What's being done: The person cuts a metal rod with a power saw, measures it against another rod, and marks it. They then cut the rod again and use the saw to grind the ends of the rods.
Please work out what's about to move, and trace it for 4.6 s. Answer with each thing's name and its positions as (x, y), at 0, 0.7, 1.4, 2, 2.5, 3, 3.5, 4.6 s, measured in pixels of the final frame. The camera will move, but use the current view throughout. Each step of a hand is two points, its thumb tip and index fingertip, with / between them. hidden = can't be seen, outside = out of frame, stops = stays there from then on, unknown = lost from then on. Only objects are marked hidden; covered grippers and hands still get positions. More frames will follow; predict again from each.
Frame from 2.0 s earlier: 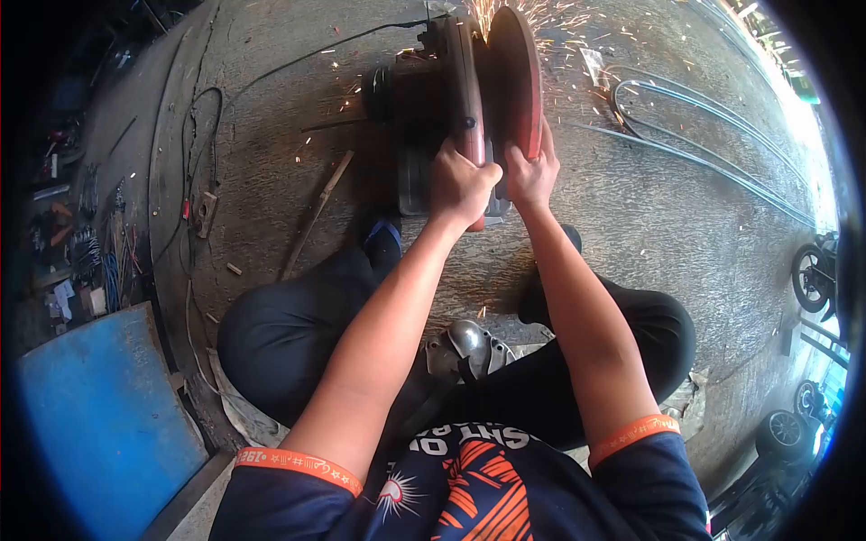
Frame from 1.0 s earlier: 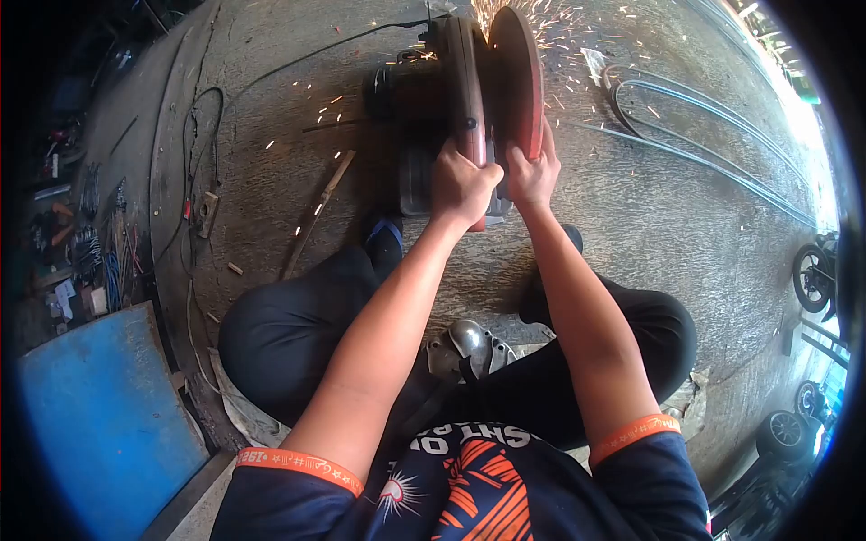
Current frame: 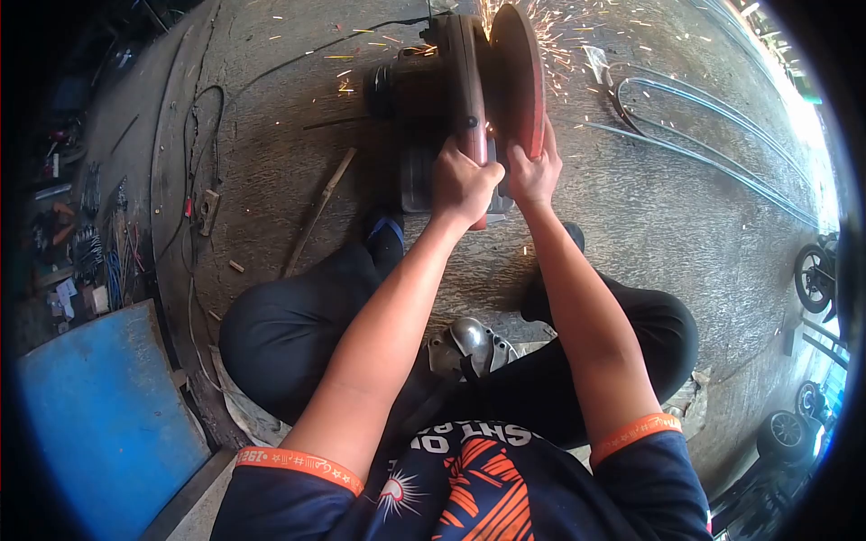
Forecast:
red chop saw: (486, 92) (486, 93) (485, 92) (484, 101) (499, 70) (508, 54) (507, 59) (511, 65)
left hand: (493, 165)/(476, 147) (491, 165)/(478, 152) (491, 165)/(477, 154) (485, 176)/(472, 159) (508, 97)/(503, 103) (506, 14)/(503, 19) (506, 14)/(503, 21) (511, 19)/(496, 27)
right hand: (514, 141)/(539, 109) (514, 142)/(539, 110) (512, 143)/(533, 112) (507, 154)/(530, 122) (574, 137)/(565, 127) (457, 223)/(471, 213) (484, 221)/(468, 219) (392, 294)/(391, 287)

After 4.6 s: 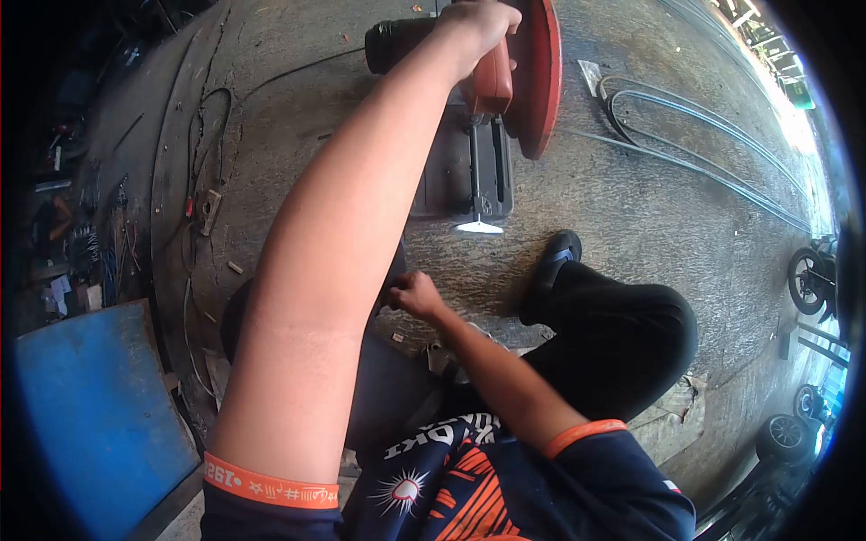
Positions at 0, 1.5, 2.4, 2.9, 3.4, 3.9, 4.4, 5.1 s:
red chop saw: (516, 68) (509, 46) stops
short metal rod: (325, 137) (216, 109) outside outside (581, 5) outside outside (633, 43)
left hand: (516, 26)/(503, 34) (178, 104)/(180, 101) outside outside outside outside outside (618, 46)/(616, 28)
right hand: (394, 293)/(392, 287) (367, 219)/(361, 205) (674, 37)/(636, 19) (656, 16)/(625, 6) (633, 4)/outside (658, 31)/(651, 26) (658, 24)/(654, 21) (626, 72)/(624, 33)

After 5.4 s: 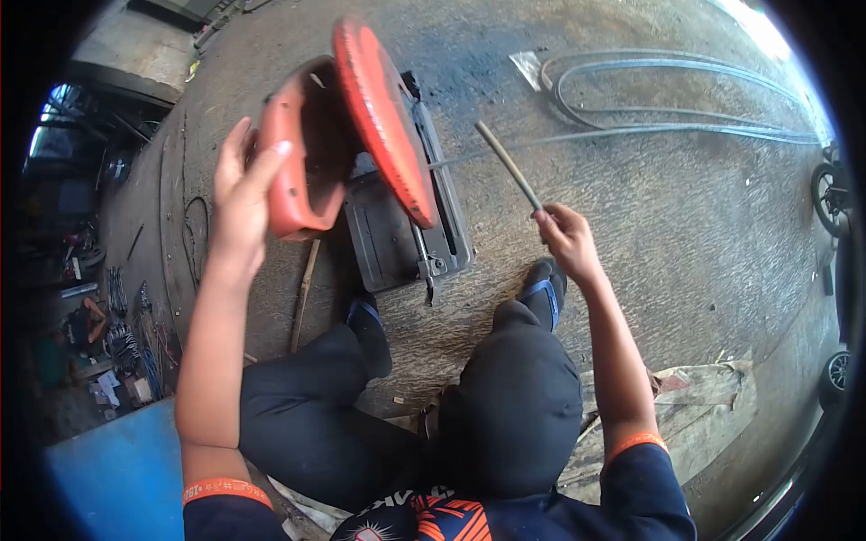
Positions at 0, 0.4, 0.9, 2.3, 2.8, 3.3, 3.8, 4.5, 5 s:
red chop saw: (352, 133) (375, 125) (375, 128) (370, 137) stops
short metal rod: (548, 220) (509, 239) (493, 232) (491, 236) (500, 229) (501, 229) (495, 230) (494, 229) (488, 239)
left hand: (280, 144)/(263, 118) (306, 128)/(306, 120) (298, 121)/(302, 118) (284, 123)/(291, 119) (296, 122)/(294, 118) stops
right hand: (538, 214)/(538, 217) (502, 231)/(502, 245) (487, 225)/(482, 241) (474, 228)/(472, 222) (485, 222)/(476, 203) (486, 220)/(475, 200) (476, 225)/(475, 208) (482, 217)/(472, 234) (471, 226)/(471, 237)

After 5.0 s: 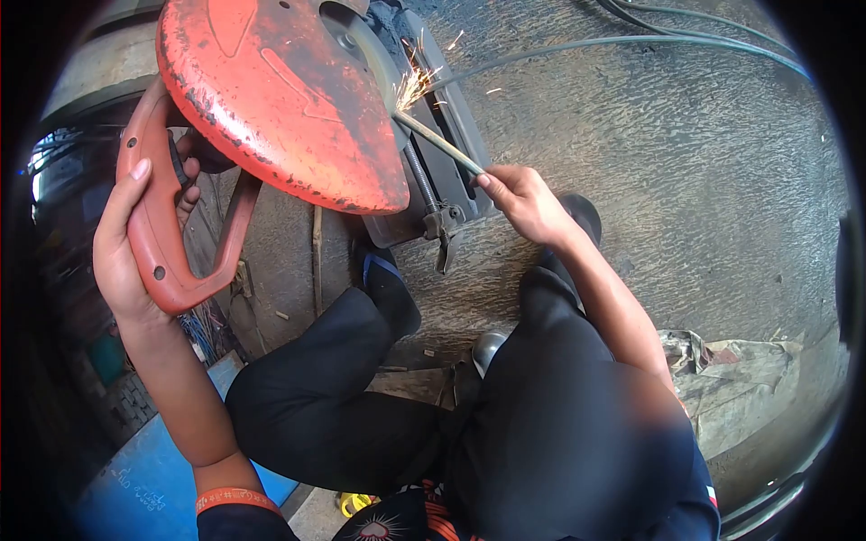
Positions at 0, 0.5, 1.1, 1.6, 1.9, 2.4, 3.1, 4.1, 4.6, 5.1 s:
short metal rod: (507, 193) (513, 190) (515, 184) (517, 182) (514, 176) (513, 173) (516, 172) (515, 177) (520, 184) (512, 186)
right hand: (479, 178)/(484, 189) (484, 180)/(490, 185) (488, 176)/(486, 158) (497, 168)/(490, 179) (494, 162)/(488, 183) (484, 167)/(490, 165) (496, 160)/(499, 166) (490, 175)/(483, 145) (495, 159)/(502, 174) (484, 174)/(490, 177)

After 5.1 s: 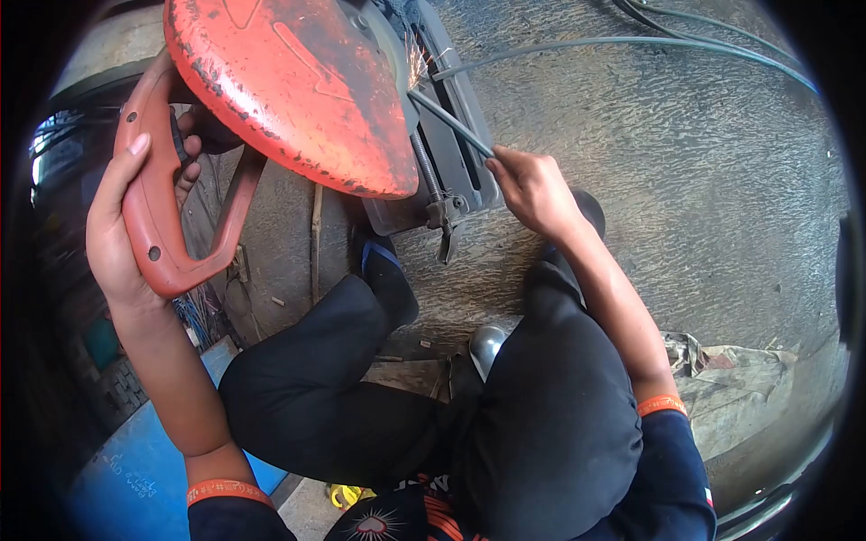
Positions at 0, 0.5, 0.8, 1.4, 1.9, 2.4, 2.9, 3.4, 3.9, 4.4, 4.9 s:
red chop saw: (276, 91) (276, 92) (276, 91) (275, 92) (276, 92) (276, 94) (276, 97) (276, 96) (276, 95) (242, 113) (100, 275)
short metal rod: (521, 177) (523, 170) (573, 150) (585, 51) (594, 54) (593, 55) (580, 39) (586, 43) (588, 37) (621, 177) (596, 404)
left hand: (137, 140)/(170, 110) (137, 139)/(171, 109) (138, 142)/(170, 113) (137, 140)/(171, 112) (138, 139)/(171, 114) (141, 145)/(171, 117) (137, 142)/(171, 113) (137, 141)/(170, 114) (137, 141)/(169, 113) (140, 139)/(169, 109) (95, 199)/(86, 181)
right hand: (493, 164)/(498, 168) (500, 165)/(492, 136) (540, 139)/(520, 118) (535, 61)/(502, 46) (538, 67)/(502, 50) (541, 63)/(510, 52) (528, 57)/(507, 49) (528, 63)/(513, 59) (527, 59)/(507, 52) (597, 178)/(592, 161) (559, 401)/(575, 353)

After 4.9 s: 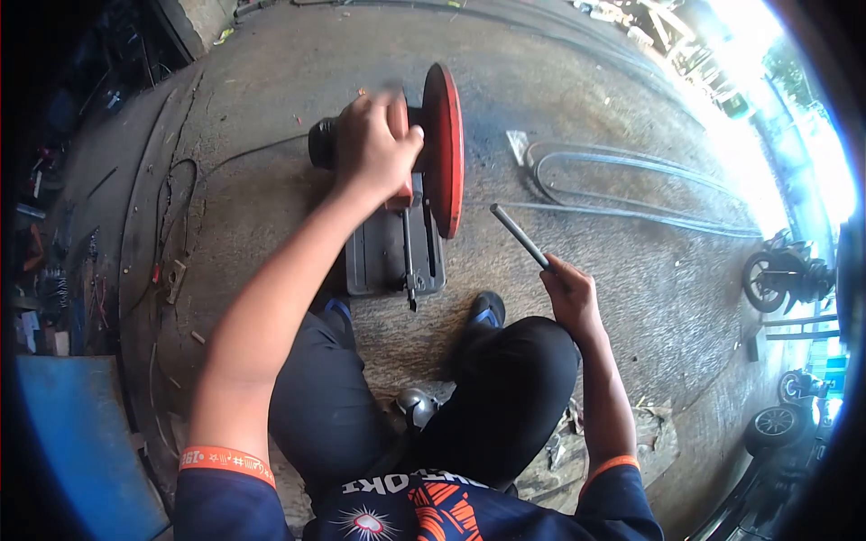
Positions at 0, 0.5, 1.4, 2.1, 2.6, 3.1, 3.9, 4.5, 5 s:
red chop saw: (422, 149) (351, 129) (351, 129) (442, 149) (434, 156) (439, 154) (442, 154) (469, 152) (420, 210)
short metal rod: (555, 272) (498, 192) (491, 179) (505, 257) (481, 253) (485, 260) (494, 261) (549, 229) (425, 125)
left hand: (414, 123)/(393, 104) (477, 186)/(491, 164) (454, 167)/(459, 157) (427, 130)/(417, 112) (431, 128)/(415, 114) (439, 127)/(423, 112) (436, 124)/(419, 109) (431, 116)/(425, 88) (471, 163)/(480, 137)
right hand: (543, 275)/(546, 256) (498, 207)/(483, 172) (482, 197)/(491, 142) (505, 246)/(495, 260) (474, 240)/(465, 255) (470, 240)/(467, 249) (471, 241)/(470, 245) (537, 221)/(538, 219) (371, 156)/(382, 94)

